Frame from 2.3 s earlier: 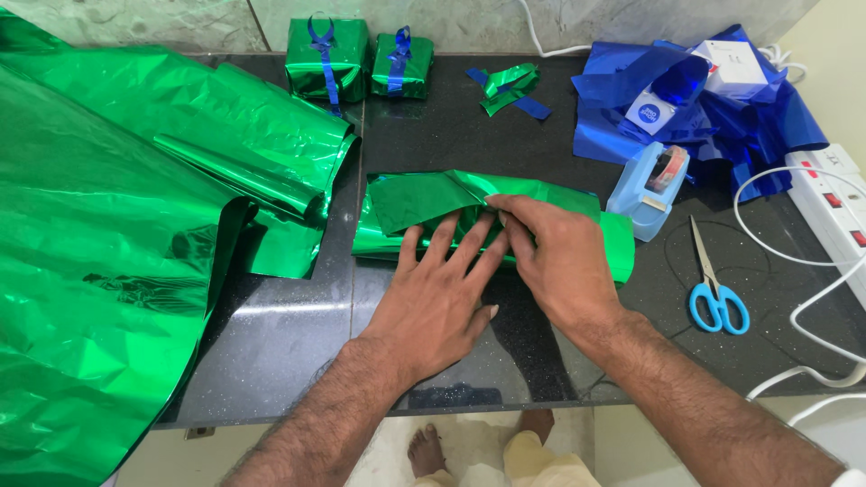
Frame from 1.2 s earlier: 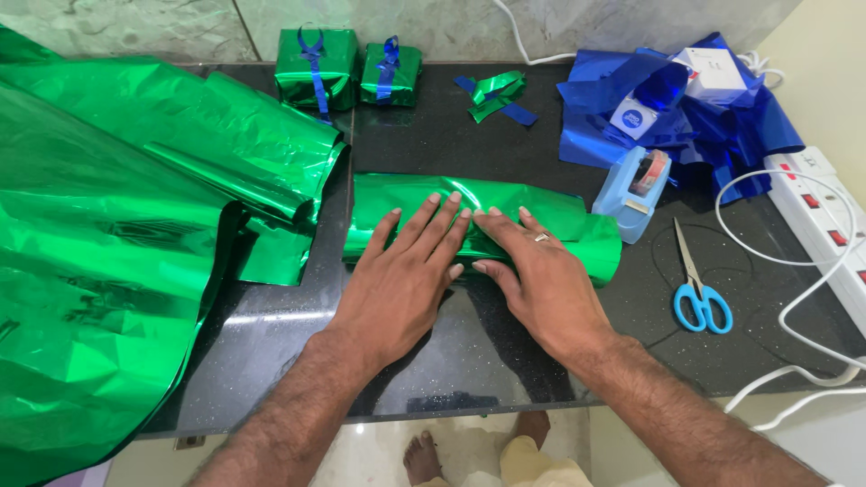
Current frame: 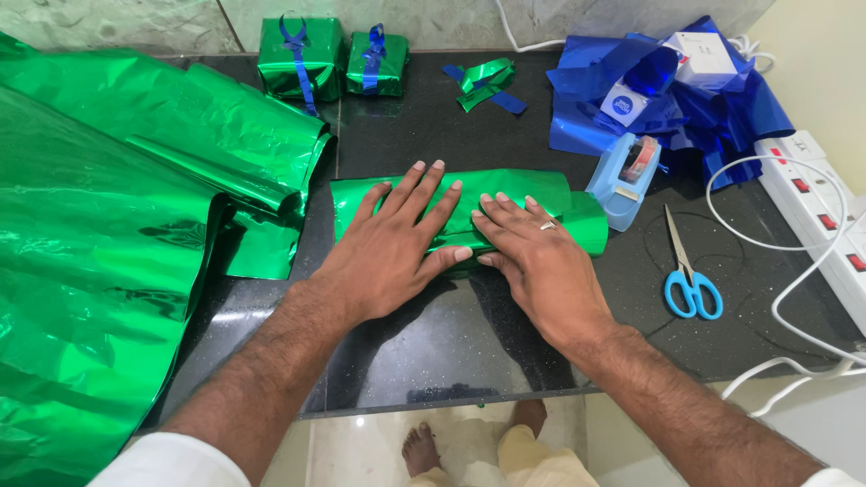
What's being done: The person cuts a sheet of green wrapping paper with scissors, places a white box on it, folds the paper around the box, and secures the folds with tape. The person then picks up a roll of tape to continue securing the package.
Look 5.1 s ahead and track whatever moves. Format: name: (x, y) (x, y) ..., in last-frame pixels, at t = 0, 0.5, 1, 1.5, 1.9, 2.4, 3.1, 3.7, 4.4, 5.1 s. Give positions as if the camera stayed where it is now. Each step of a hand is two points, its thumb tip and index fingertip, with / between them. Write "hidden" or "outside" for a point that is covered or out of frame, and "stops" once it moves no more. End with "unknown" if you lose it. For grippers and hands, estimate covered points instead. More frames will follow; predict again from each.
box wrapped in green foil paper: (468, 216) (470, 214) (460, 203) stops
right hand: (486, 260)/(477, 220) (489, 262)/(480, 219) (504, 275)/(503, 230) (549, 272)/(552, 236) (652, 195)/(659, 197) (626, 173)/(630, 187) (629, 174)/(628, 179) (632, 174)/(628, 183) (632, 192)/(650, 170) (618, 211)/(624, 190)

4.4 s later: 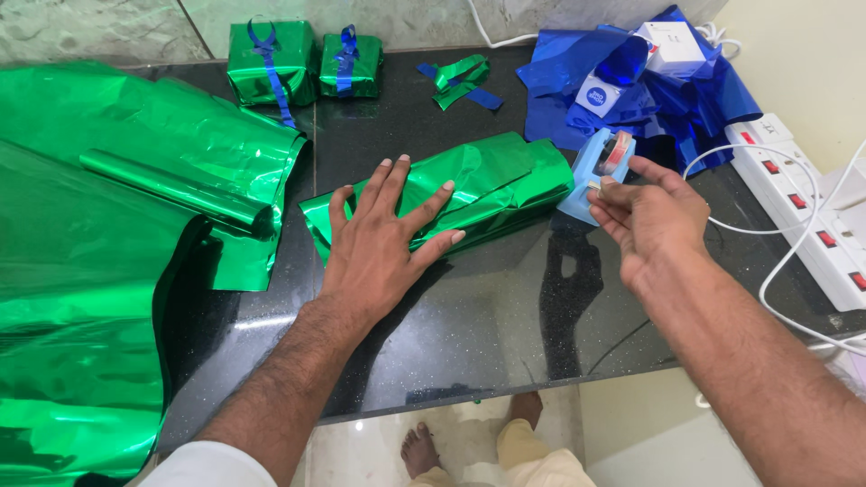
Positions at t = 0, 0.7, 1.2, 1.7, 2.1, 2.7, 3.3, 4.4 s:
box wrapped in green foil paper: (438, 199) (439, 198) (438, 197) (438, 197) (436, 194) (410, 203) stops
piece of clear tape: hidden hidden (583, 220) (580, 223) (513, 216) (447, 126) (456, 200) (439, 204)
left hand: (455, 240)/(448, 189) (455, 240)/(448, 188) (455, 241)/(448, 189) (454, 241)/(447, 190) (453, 239)/(449, 188) (445, 230)/(438, 197) (434, 222)/(415, 178) (437, 230)/(428, 185)
right hand: (610, 186)/(626, 162) (597, 205)/(602, 184) (580, 238)/(594, 204) (570, 237)/(584, 216) (511, 232)/(535, 199) (446, 155)/(470, 121) (458, 217)/(483, 190) (437, 209)/(468, 190)

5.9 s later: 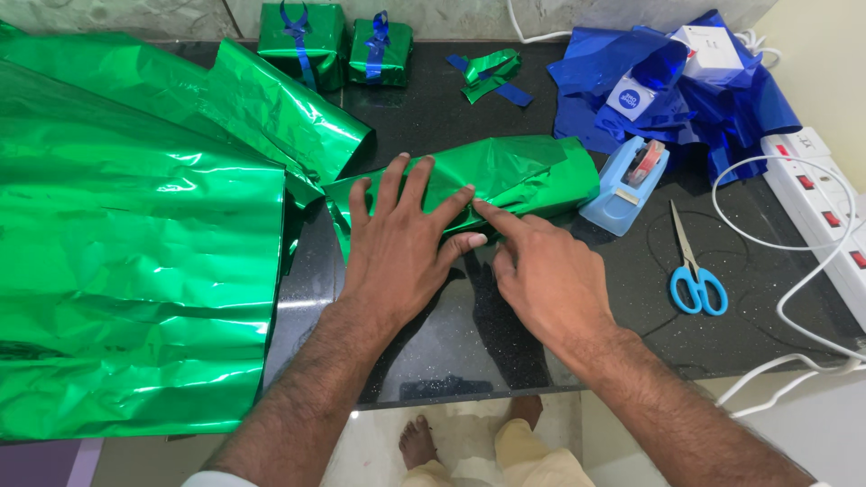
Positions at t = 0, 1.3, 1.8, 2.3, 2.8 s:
box wrapped in green foil paper: (463, 193) (514, 207) stops
light blue tape dispenser: (625, 184) (662, 179) (644, 190) (640, 190) (642, 196)
left hand: (477, 242)/(465, 189) (634, 253)/(631, 189) (623, 238)/(635, 211) (625, 237)/(632, 215) (637, 234)/(630, 218)
right hand: (503, 256)/(484, 206) (662, 184)/(669, 199) (657, 194)/(664, 209) (656, 194)/(655, 198) (656, 250)/(659, 250)

